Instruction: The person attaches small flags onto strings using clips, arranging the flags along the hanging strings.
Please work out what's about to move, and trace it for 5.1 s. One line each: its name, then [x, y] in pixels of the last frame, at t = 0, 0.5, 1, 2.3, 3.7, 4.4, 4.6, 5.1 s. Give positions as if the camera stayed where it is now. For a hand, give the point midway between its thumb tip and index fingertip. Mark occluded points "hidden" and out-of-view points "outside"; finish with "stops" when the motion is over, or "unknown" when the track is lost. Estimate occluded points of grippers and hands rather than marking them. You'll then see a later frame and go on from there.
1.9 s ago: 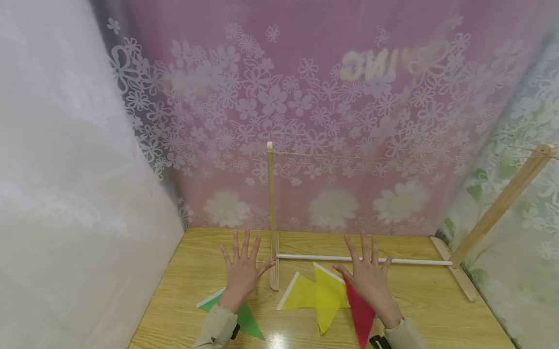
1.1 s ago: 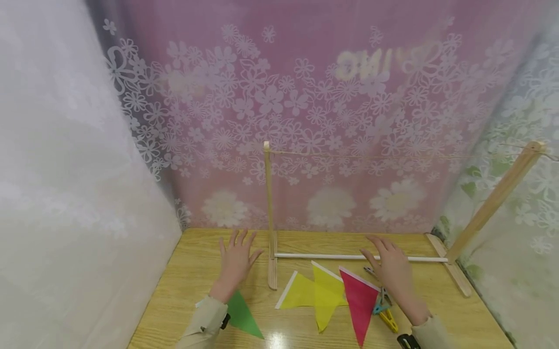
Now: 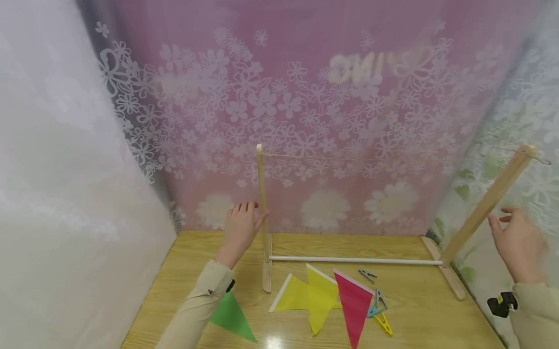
wooden rack with string and white crossbar: [355, 260] [355, 259] [355, 260] [348, 259] [342, 258] [333, 258] [330, 258] [324, 258]
left hand: [269, 211] [271, 214] [270, 215] [260, 213] [254, 213] [242, 212] [239, 212] [233, 212]
right hand: [501, 213] [490, 216] [488, 217] [480, 215] [472, 215] [459, 214] [455, 213] [447, 214]

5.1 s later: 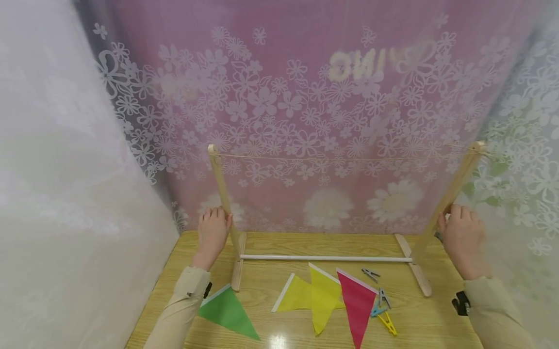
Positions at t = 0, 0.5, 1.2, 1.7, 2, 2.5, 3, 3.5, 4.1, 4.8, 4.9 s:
wooden rack with string and white crossbar: [326, 258] [321, 258] [317, 259] [314, 258] stops
left hand: [234, 212] [229, 215] [224, 214] [222, 214] [221, 215] [221, 214] [220, 214] [219, 217] [213, 229] [210, 273] [208, 280]
right hand: [451, 213] [445, 213] [439, 213] [436, 213] [433, 212] [432, 212] [431, 212] [430, 216] [416, 230] [383, 263] [381, 265]

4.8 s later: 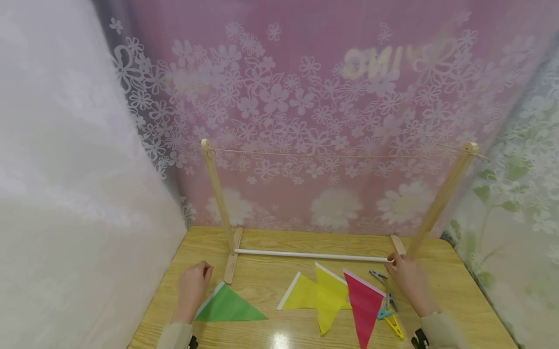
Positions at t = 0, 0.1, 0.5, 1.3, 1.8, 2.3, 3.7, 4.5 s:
green triangular flag: [228, 306] [228, 306] [228, 306] [227, 305] [230, 297] [234, 300] [261, 244] [260, 230]
gray clip: [378, 277] [378, 277] [378, 277] [378, 276] [378, 275] [375, 270] [349, 232] [342, 211]
left hand: [218, 269] [216, 276] [209, 299] [211, 304] [216, 290] [224, 276] [241, 236] [239, 219]
right hand: [392, 263] [390, 266] [390, 272] [388, 281] [389, 275] [384, 269] [354, 224] [351, 202]

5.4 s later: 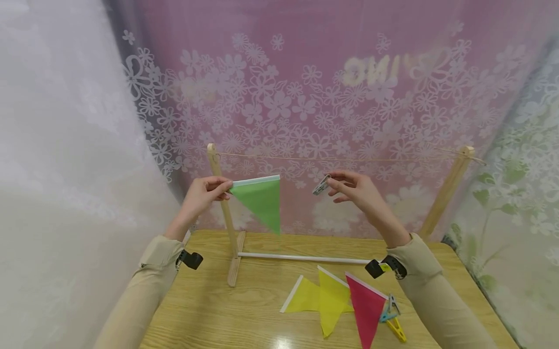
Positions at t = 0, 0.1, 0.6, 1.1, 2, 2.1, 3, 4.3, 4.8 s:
green triangular flag: [262, 197] [260, 193] [255, 183] stops
gray clip: [321, 186] [318, 182] [304, 166] [287, 154] [259, 144] [256, 144] [247, 152] stops
left hand: [239, 184] [237, 178] [232, 162] [230, 158] stops
right hand: [333, 178] [330, 175] [313, 156] [297, 143] [265, 132] [262, 132] [254, 140] [249, 145] [249, 145]

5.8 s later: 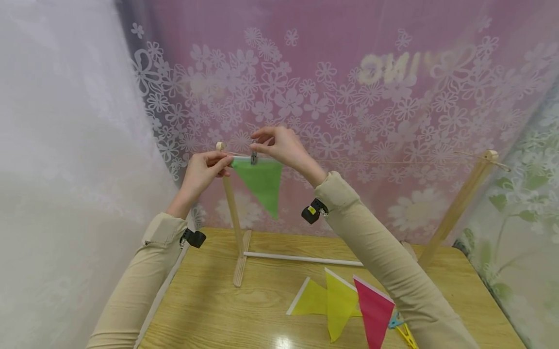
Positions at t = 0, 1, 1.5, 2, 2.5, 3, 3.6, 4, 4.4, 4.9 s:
left hand: [239, 158] [237, 161] [231, 161] [231, 166] [247, 183] [272, 212] [290, 257] [295, 274] [297, 294] [299, 299]
right hand: [257, 143] [260, 147] [264, 144] [276, 137] [308, 145] [351, 180] [394, 235] [401, 262] [407, 286] [406, 302]

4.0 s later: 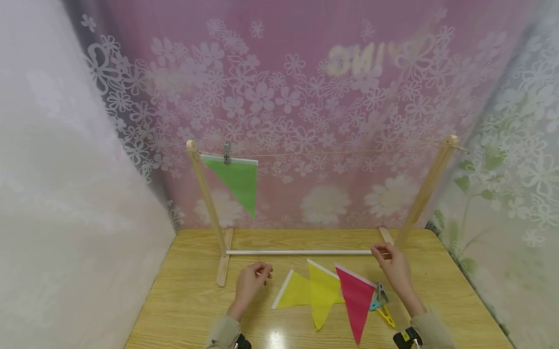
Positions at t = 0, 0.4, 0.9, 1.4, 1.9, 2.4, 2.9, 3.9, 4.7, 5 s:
yellow triangular flag: [297, 292] [297, 292] [297, 292] [290, 288] [285, 288] [285, 287] [281, 280] [283, 261] [281, 252] [285, 247]
yellow triangular flag: [323, 290] [323, 290] [323, 290] [319, 291] [314, 294] [314, 295] [309, 291] [301, 286] stops
gray clip: [382, 292] [382, 292] [380, 292] [380, 290] [380, 290] [381, 289] [382, 276] [374, 265] [368, 254] [363, 249]
left hand: [278, 268] [281, 287] [283, 292] [275, 288] [265, 286] [264, 287] [265, 272] [268, 252] [270, 237] [273, 230]
right hand: [377, 247] [384, 269] [384, 284] [383, 288] [387, 290] [388, 289] [388, 274] [378, 262] [376, 247] [374, 240]

